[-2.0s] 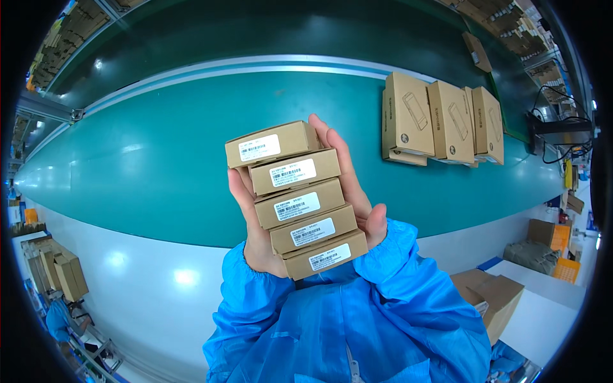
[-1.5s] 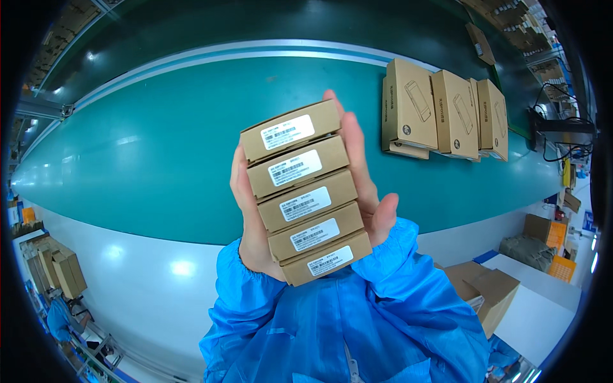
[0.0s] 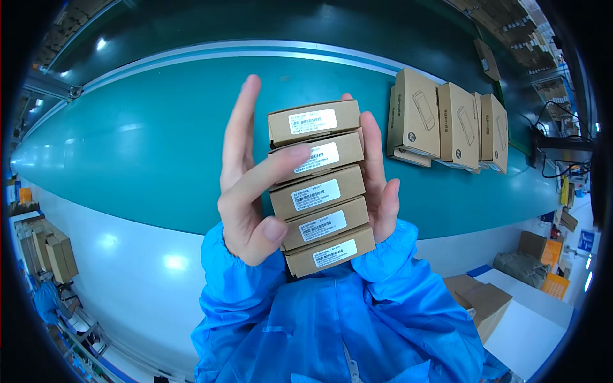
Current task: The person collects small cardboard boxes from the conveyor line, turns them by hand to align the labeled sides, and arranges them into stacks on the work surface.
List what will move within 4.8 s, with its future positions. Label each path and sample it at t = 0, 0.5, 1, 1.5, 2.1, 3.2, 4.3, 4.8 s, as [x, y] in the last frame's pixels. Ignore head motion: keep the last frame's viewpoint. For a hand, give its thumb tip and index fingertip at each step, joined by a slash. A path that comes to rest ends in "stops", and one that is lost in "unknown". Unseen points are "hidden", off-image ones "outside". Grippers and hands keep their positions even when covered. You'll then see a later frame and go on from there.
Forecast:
small brown cardboard box: [330, 253] [329, 264] [542, 187] [523, 123] [504, 122] [508, 131] [501, 139] [508, 134]
small brown cardboard box: [324, 224] [320, 222] [321, 216] [318, 216] [315, 216] [242, 205] [247, 206] [320, 225]
small brown cardboard box: [317, 192] [309, 191] [313, 186] [311, 187] [309, 188] [240, 178] [247, 177] [310, 198]
small brown cardboard box: [316, 156] [313, 154] [322, 154] [323, 156] [323, 158] [252, 147] [270, 144] [327, 165]
small brown cardboard box: [313, 121] [308, 124] [315, 120] [313, 121] [311, 123] [243, 114] [249, 111] [310, 125]
left hand: [280, 241]/[304, 153] [284, 204]/[311, 175] [279, 196]/[305, 170] unknown
right hand: [417, 184]/[358, 108] [342, 265]/[337, 263] [546, 218]/[563, 201] [523, 151]/[539, 146] [505, 161]/[512, 156] [491, 166]/[515, 139] [485, 161]/[513, 144] [385, 255]/[430, 224]

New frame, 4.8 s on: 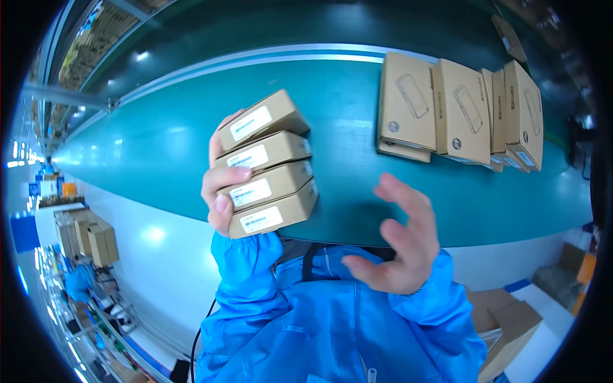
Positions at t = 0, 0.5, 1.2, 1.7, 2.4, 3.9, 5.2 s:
small brown cardboard box: [273, 213] [267, 222] [296, 241] [498, 93] [441, 107] [441, 107] hidden
small brown cardboard box: [263, 187] [257, 194] [265, 197] [257, 201] [260, 207] [260, 196] [397, 117]
small brown cardboard box: [261, 155] [276, 153] [295, 157] [267, 168] [300, 170] [480, 82] [480, 82]
small brown cardboard box: [261, 121] [198, 148] [202, 149] [213, 143] [199, 146] [215, 134] [416, 55]
left hand: [220, 199]/[248, 172] [220, 204]/[267, 168] [242, 218]/[268, 170] [227, 219]/[246, 167] [234, 228]/[241, 146] [228, 223]/[235, 148] [396, 75]/[391, 39]
right hand: [345, 254]/[372, 221] [295, 233]/[272, 207] [336, 249]/[312, 244] [516, 143]/[543, 127] [330, 178]/[270, 156] [337, 252]/[387, 136] [504, 122]/[515, 94]

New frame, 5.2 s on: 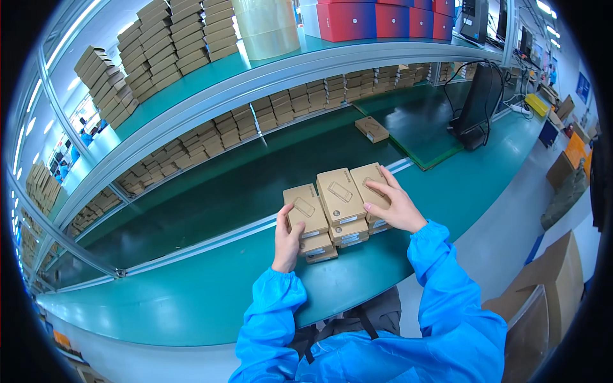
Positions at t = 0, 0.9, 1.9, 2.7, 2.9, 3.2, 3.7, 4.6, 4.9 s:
small brown cardboard box: [372, 129] [372, 129] [376, 128] hidden hidden hidden [409, 255] [402, 255] [402, 255]
right hand: [370, 207]/[373, 184] [318, 210]/[320, 183] [376, 139]/[387, 127] [406, 146]/[416, 137] [426, 149]/[435, 145] [453, 166]/[462, 161] [418, 274]/[442, 239] [407, 259]/[437, 234] [410, 257]/[438, 233]

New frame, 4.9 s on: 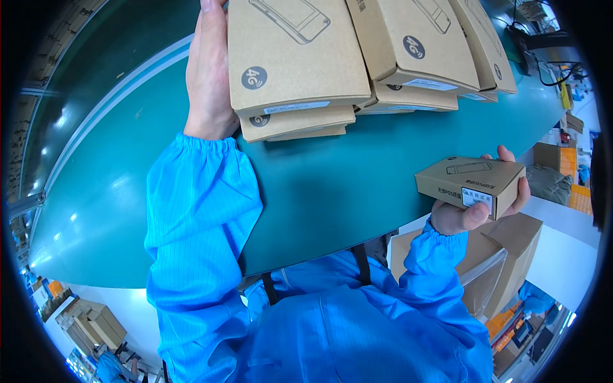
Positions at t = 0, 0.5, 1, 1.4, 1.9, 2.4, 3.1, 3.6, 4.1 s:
small brown cardboard box: [470, 184] [477, 185] [442, 241] [449, 252] [392, 292] [360, 297] [367, 292] [448, 289] [488, 34]
left hand: [197, 11]/outside [195, 2]/outside [203, 12]/outside [114, 48]/[130, 10] [394, 323]/[390, 327] [375, 355]/[337, 312] [367, 316]/[347, 305] [352, 322]/[358, 302] [261, 226]/[237, 193]
right hand: [489, 203]/[526, 176] [487, 208]/[535, 176] [360, 277]/[510, 188] [500, 196]/[473, 153] [434, 211]/[385, 209] [389, 251]/[362, 212] [402, 249]/[381, 215] [469, 289]/[498, 296] [484, 103]/[517, 68]

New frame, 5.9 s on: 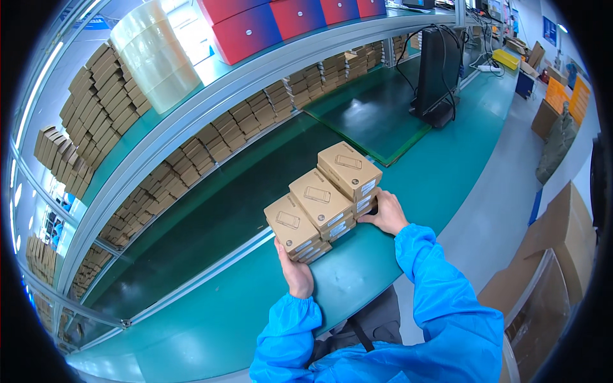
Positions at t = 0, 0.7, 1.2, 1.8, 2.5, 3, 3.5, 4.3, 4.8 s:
small brown cardboard box: [321, 198] [328, 192] [340, 188] [343, 190] [347, 191] [326, 205] [302, 224] [363, 182] [362, 178]
small brown cardboard box: [291, 223] [298, 215] [308, 210] [311, 215] [313, 215] [296, 229] [272, 246] [333, 207] [332, 204]
small brown cardboard box: [350, 169] [357, 163] [366, 163] [368, 164] [368, 158] [354, 170] [339, 191] [386, 150] [385, 147]
stacks of brown cardboard boxes: [331, 222] [338, 217] [355, 210] [358, 210] [357, 209] [336, 221] [323, 235] [370, 199] [372, 199]
left hand: [282, 246]/[284, 230] [290, 235]/[288, 221] [304, 232]/[298, 216] [312, 234]/[301, 225] [294, 216]/[295, 205] [273, 232]/[278, 219] [262, 247]/[263, 230] [316, 210]/[311, 200] [368, 244]/[325, 216]
right hand: [364, 219]/[373, 195] [369, 215]/[379, 186] [378, 213]/[386, 184] [382, 213]/[392, 183] [393, 191]/[387, 170] [371, 212]/[367, 189] [358, 233]/[365, 192] [419, 166]/[407, 161] [403, 208]/[415, 202]

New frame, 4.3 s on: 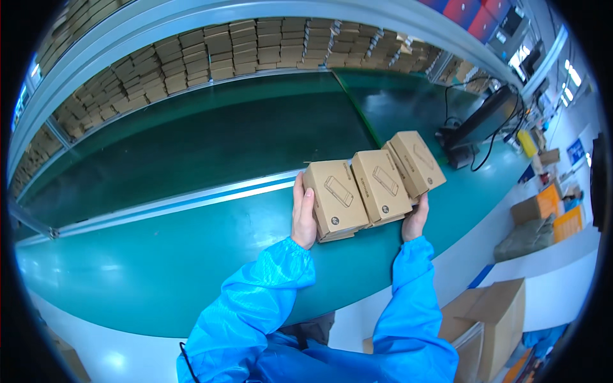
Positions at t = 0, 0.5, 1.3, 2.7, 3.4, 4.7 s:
left hand: [311, 189]/[306, 171] [349, 249]/[319, 201] [335, 232]/[312, 188] [302, 232]/[292, 196] [96, 293]/[94, 287] [192, 205]/[194, 201]
right hand: [430, 192]/[419, 180] [395, 225]/[408, 224] [374, 224]/[379, 221] [383, 216]/[389, 214] [379, 228]/[385, 231] [217, 215]/[219, 218]

